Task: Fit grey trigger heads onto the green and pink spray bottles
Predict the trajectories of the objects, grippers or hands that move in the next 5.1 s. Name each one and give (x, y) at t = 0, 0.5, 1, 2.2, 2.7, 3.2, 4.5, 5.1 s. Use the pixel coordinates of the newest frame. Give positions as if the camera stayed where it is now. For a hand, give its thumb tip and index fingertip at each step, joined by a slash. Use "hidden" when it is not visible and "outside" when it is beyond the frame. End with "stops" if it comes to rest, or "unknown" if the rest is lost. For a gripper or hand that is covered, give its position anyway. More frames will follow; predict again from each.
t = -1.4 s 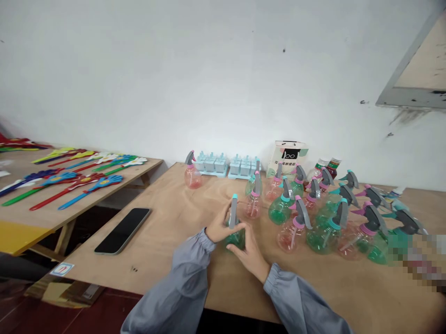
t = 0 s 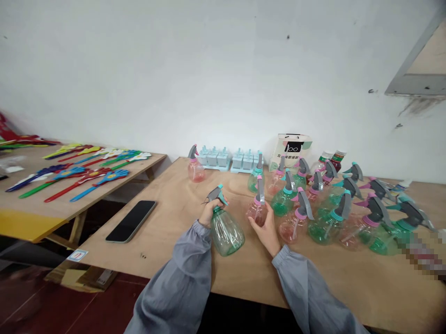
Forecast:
green spray bottle: (225, 227) (225, 229) (217, 222) hidden (184, 179) stops
pink spray bottle: (258, 209) (257, 210) (257, 210) (256, 213) (253, 214) (245, 218) (230, 226) (234, 230)
green spray bottle: (256, 179) (256, 179) (256, 179) (256, 179) (256, 179) (256, 179) (252, 198) (259, 212)
right hand: (251, 217)/(264, 201) (251, 219)/(263, 202) (251, 219)/(262, 202) (249, 221)/(261, 205) (245, 224)/(258, 205) (235, 230)/(251, 209) (246, 208)/(261, 198) (252, 221)/(268, 209)

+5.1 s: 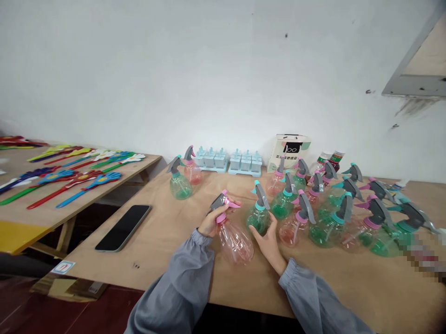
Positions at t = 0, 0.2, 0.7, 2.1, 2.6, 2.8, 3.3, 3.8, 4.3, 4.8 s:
pink spray bottle: (233, 236) (228, 242) (227, 241) (164, 212) (163, 199) stops
green spray bottle: (259, 215) (258, 216) (258, 215) (254, 217) (255, 218) (254, 218) (250, 222) (239, 226) (238, 231) (240, 237)
pink spray bottle: (294, 225) (294, 225) (294, 225) (294, 225) (294, 225) (294, 225) (294, 225) (294, 225) (287, 223) (280, 224)
left hand: (229, 204)/(231, 202) (224, 202)/(224, 208) (224, 201)/(228, 205) (173, 191)/(166, 186) (163, 177)/(151, 172) (162, 178)/(140, 171) (242, 217)/(227, 189) (245, 203)/(244, 195) (232, 205)/(237, 197) (233, 209)/(237, 204)
right hand: (252, 225)/(267, 212) (251, 225)/(267, 212) (251, 225)/(266, 212) (249, 228)/(263, 214) (248, 229)/(263, 214) (248, 229)/(262, 214) (239, 236)/(258, 218) (281, 243)/(290, 236) (279, 225)/(294, 214) (272, 224)/(285, 214)

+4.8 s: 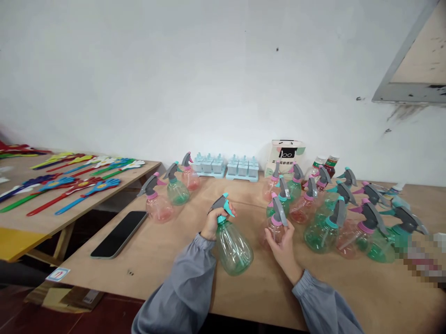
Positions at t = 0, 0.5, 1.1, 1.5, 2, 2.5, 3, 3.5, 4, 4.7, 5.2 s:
green spray bottle: (233, 242) (233, 240) (231, 243) (198, 233) (134, 240) (140, 228) stops
pink spray bottle: (275, 229) (274, 229) (275, 229) (275, 229) (276, 229) (275, 228) (275, 228) (271, 230) (245, 240) (238, 233) (241, 228)
left hand: (227, 214)/(231, 209) (226, 214)/(230, 207) (225, 215)/(228, 213) (203, 202)/(202, 200) (124, 209)/(120, 213) (130, 203)/(110, 202) (124, 208)/(116, 211) (151, 219)/(122, 219) (260, 223)/(251, 203) (238, 198)/(235, 205) (231, 195)/(234, 202)
right hand: (267, 229)/(279, 219) (266, 232)/(280, 219) (265, 232)/(279, 219) (266, 232)/(279, 219) (266, 232)/(279, 219) (266, 232)/(279, 219) (266, 232)/(279, 219) (263, 235)/(275, 220) (256, 238)/(265, 218) (268, 210)/(283, 199) (268, 212)/(282, 200)

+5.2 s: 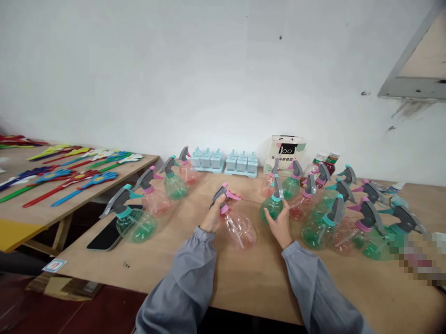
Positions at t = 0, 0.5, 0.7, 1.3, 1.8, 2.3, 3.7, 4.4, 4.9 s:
pink spray bottle: (238, 224) (235, 226) (235, 224) (217, 211) (212, 208) hidden (211, 169) stops
green spray bottle: (272, 205) (273, 205) (273, 206) (274, 205) (273, 207) (273, 207) (237, 223) (232, 232) (236, 228)
pink spray bottle: (270, 181) (270, 181) (270, 181) (270, 181) (270, 181) (270, 181) (270, 181) (268, 201) (268, 203)
left hand: (229, 190)/(231, 197) (226, 187)/(230, 200) (224, 186)/(232, 198) (228, 192)/(224, 188) (223, 212)/(209, 197) unknown
right hand: (266, 209)/(281, 197) (266, 209)/(281, 197) (266, 209)/(280, 197) (267, 209)/(280, 198) (267, 209)/(280, 198) (266, 212)/(278, 200) (269, 190)/(283, 181) (262, 210)/(275, 198) (263, 212)/(275, 200)

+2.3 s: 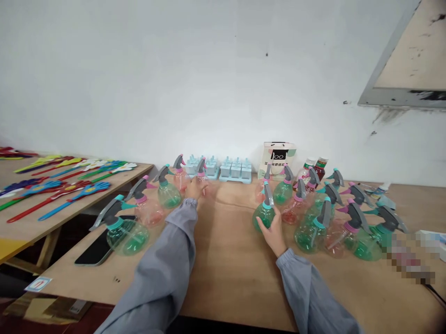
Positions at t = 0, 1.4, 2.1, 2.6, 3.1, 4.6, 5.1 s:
green spray bottle: (265, 212) (228, 230) (224, 239) (228, 235) (227, 234) (194, 190) (194, 190)
pink spray bottle: (263, 186) (263, 186) (261, 206) (261, 208) (262, 209) (260, 211) (257, 216)
right hand: (259, 217)/(271, 205) (262, 195)/(275, 186) (256, 215)/(268, 203) (256, 218)/(268, 205) (256, 218)/(268, 205) (256, 220)/(267, 206) (250, 225)/(262, 212)

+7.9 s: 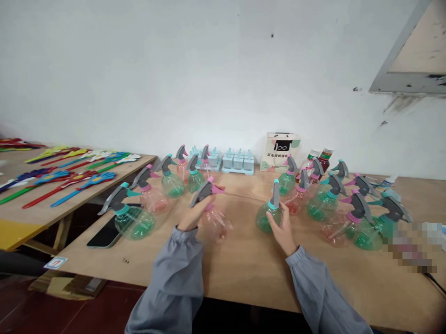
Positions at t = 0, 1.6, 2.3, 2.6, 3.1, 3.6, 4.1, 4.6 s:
pink spray bottle: (216, 218) (184, 196) stops
green spray bottle: (269, 214) (262, 219) (235, 230) (235, 226) (236, 230) (235, 225) (228, 226) (220, 227)
pink spray bottle: (298, 196) (298, 196) (297, 195) (277, 209) (269, 214) stops
left hand: (215, 194)/(213, 190) (223, 212)/(203, 184) (246, 211)/(249, 202) (231, 202)/(236, 193) (228, 205)/(233, 198) (224, 201)/(226, 197) unknown
right hand: (268, 213)/(275, 202) (264, 219)/(268, 207) (289, 192)/(304, 184) (272, 206)/(281, 197) (266, 212)/(272, 203) stops

